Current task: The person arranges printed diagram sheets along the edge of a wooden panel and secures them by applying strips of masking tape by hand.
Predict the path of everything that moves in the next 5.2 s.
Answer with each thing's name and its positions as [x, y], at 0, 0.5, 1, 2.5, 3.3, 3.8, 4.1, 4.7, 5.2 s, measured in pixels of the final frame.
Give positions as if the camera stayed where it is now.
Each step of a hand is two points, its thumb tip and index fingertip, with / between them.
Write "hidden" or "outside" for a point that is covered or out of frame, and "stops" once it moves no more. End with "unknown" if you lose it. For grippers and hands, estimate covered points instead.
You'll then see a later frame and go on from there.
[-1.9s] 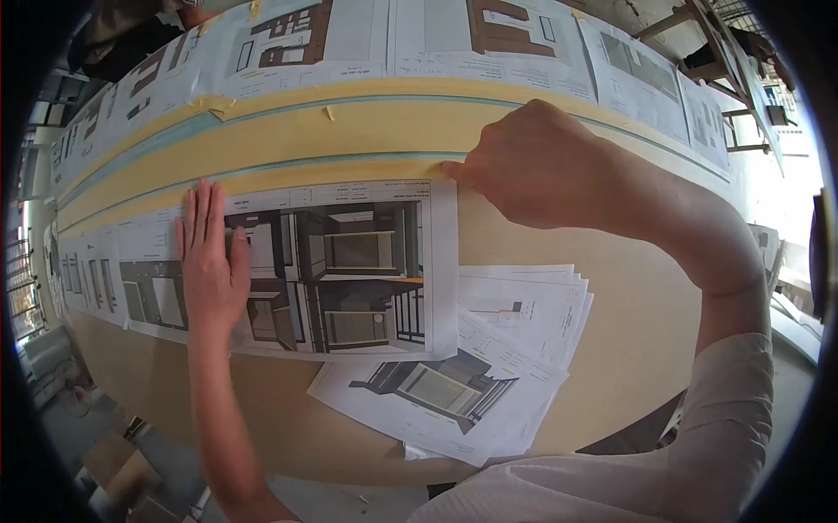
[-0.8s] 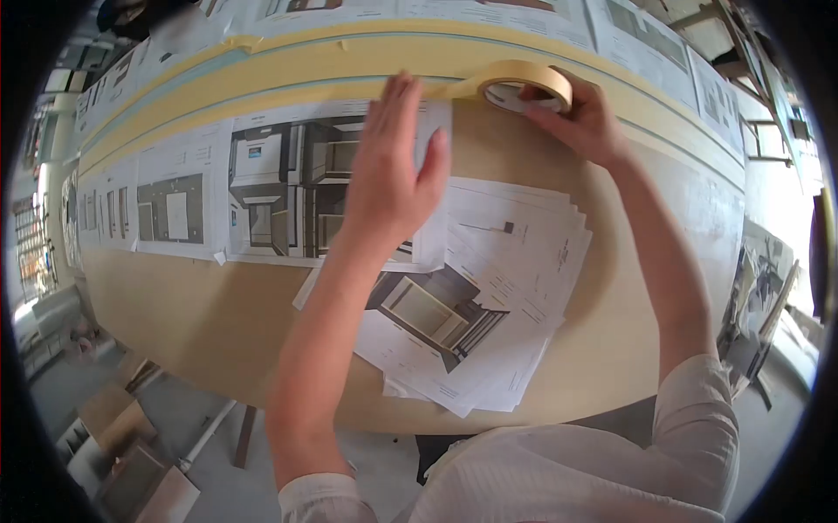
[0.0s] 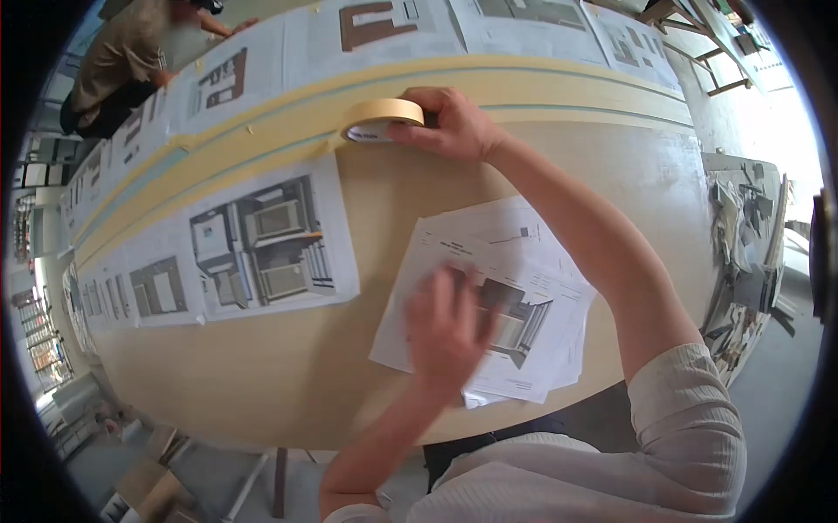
roll of masking tape: [384, 120] [381, 124] [378, 100] [347, 95] [357, 97] [361, 102] stops
sheet with 3D room rendering: [478, 314] [488, 324] [454, 205] [452, 190] [449, 192] [454, 195] [451, 194] [448, 195] [435, 192]
stack of printed diagram sheets: [511, 268] [514, 314] stops
left hand: [495, 311]/[471, 270] [420, 320]/[388, 302] [378, 196]/[334, 174] [431, 179]/[387, 147] [421, 181]/[373, 150] [423, 197]/[383, 155] [454, 199]/[405, 162] [441, 215]/[404, 190] [415, 216]/[384, 194]
right hand: [395, 134]/[401, 125] [404, 141]/[396, 123] [402, 105]/[391, 109] [364, 98]/[349, 82] [372, 101]/[356, 84] [374, 109]/[361, 90] [375, 110]/[364, 101] [373, 109]/[363, 101] [375, 110]/[356, 88]

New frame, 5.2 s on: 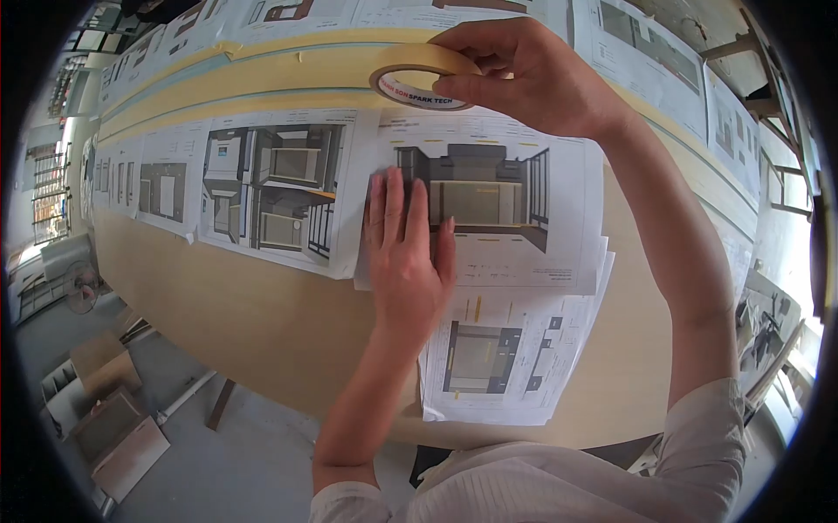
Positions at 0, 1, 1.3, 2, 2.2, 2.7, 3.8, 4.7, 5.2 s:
roll of masking tape: [426, 77] [437, 59] [442, 59] [442, 61] [439, 66] [432, 77] [567, 124] hidden hidden
left hand: [445, 222]/[420, 185] [442, 233]/[429, 192] [449, 235]/[435, 189] [458, 186]/[436, 138] [393, 136]/[365, 100] [401, 132]/[383, 94] stops
right hand: [444, 88]/[431, 51] [433, 76]/[429, 49] [435, 78]/[431, 50] [447, 62]/[436, 44] [448, 63]/[439, 50] [449, 70]/[441, 56] [590, 151]/[582, 126] [650, 172]/[626, 164] [644, 174]/[624, 174]

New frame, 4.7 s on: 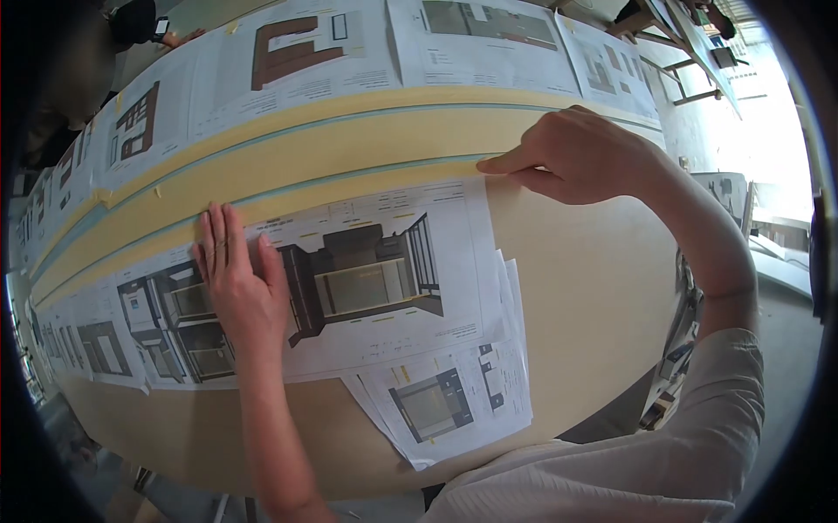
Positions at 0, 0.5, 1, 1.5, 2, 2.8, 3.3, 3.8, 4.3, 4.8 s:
roll of masking tape: hidden hidden hidden hidden hidden [515, 147] [488, 137] [503, 128] stops
sheet with yellow-labeled elevation drawing: [443, 399] [443, 399] [443, 399] [443, 399] [443, 399] [443, 399] [452, 382] [538, 355] [637, 268] [637, 268]
stack of printed diagram sheets: [445, 391] [445, 391] [445, 391] [445, 391] [445, 391] [445, 391] [448, 375] [522, 347] [615, 266] [609, 262]
right hand: [517, 168]/[489, 170] [511, 173]/[491, 179] [505, 173]/[486, 178] [505, 170]/[486, 178] [516, 175]/[495, 182] [570, 156]/[542, 145] [552, 132]/[527, 123] [569, 142]/[568, 115] [684, 275]/[685, 256] [675, 291]/[674, 270]

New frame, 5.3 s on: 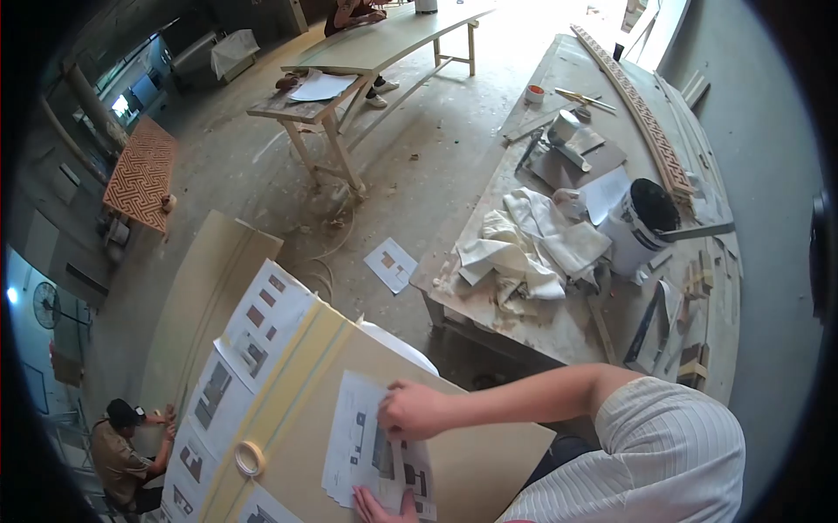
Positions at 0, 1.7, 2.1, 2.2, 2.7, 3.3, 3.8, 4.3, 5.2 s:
roll of masking tape: [249, 459] [249, 459] [249, 459] [249, 459] [249, 459] [249, 459] [250, 455] [234, 462] [230, 472]
sheet with yellow-labeled elevation drawing: [376, 451] hidden [337, 392] [351, 387] [361, 417] [311, 465] stops
stack of printed diagram sheets: [371, 458] hidden [416, 474] [426, 475] stops

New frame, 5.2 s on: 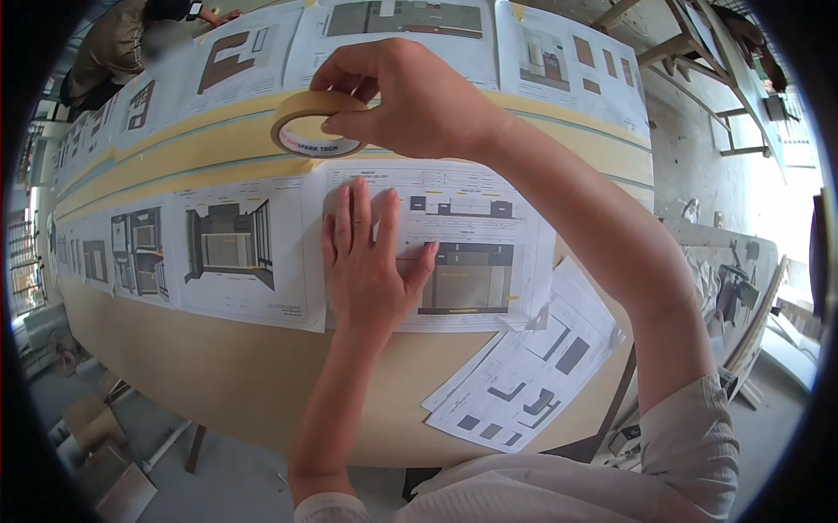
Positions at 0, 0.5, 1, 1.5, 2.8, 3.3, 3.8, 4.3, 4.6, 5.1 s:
roll of masking tape: [322, 124] [326, 133] [333, 134] [331, 130] [340, 135] stops
right hand: [334, 120]/[327, 89] [344, 132]/[329, 104] [349, 132]/[334, 107] [352, 124]/[339, 98] [358, 132]/[348, 107] [357, 131]/[347, 109] unknown

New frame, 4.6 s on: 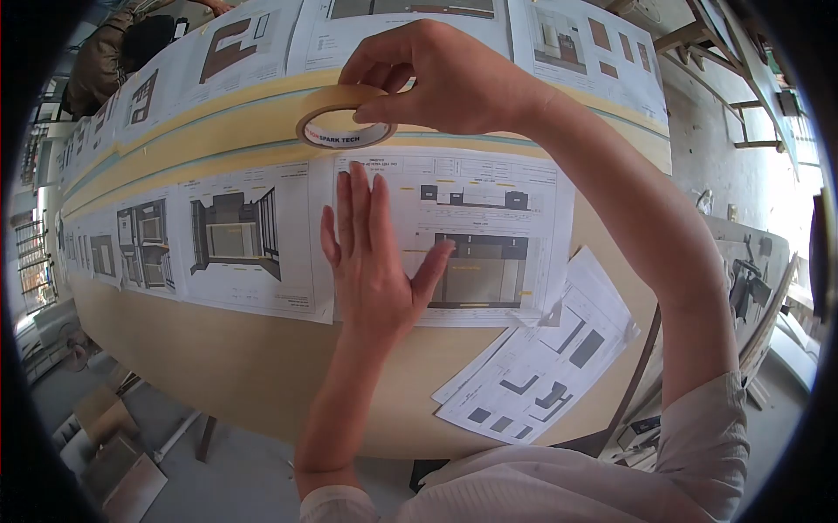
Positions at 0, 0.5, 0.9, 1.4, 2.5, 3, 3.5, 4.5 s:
roll of masking tape: [347, 118] [347, 115] [348, 116] [358, 132] [555, 168] [594, 167] [625, 159] hidden
left hand: [438, 238]/[378, 180] [360, 176]/[310, 140] [362, 181]/[327, 142] [362, 181]/[315, 140] [362, 179]/[324, 139] [364, 181]/[330, 138] [367, 178]/[339, 137] [363, 177]/[337, 136]
right hand: [366, 112]/[355, 88] [366, 114]/[357, 89] [370, 111]/[361, 86] [390, 138]/[376, 109] [553, 180]/[537, 146] [597, 203]/[582, 177] [632, 170]/[612, 152] [605, 177]/[592, 170]

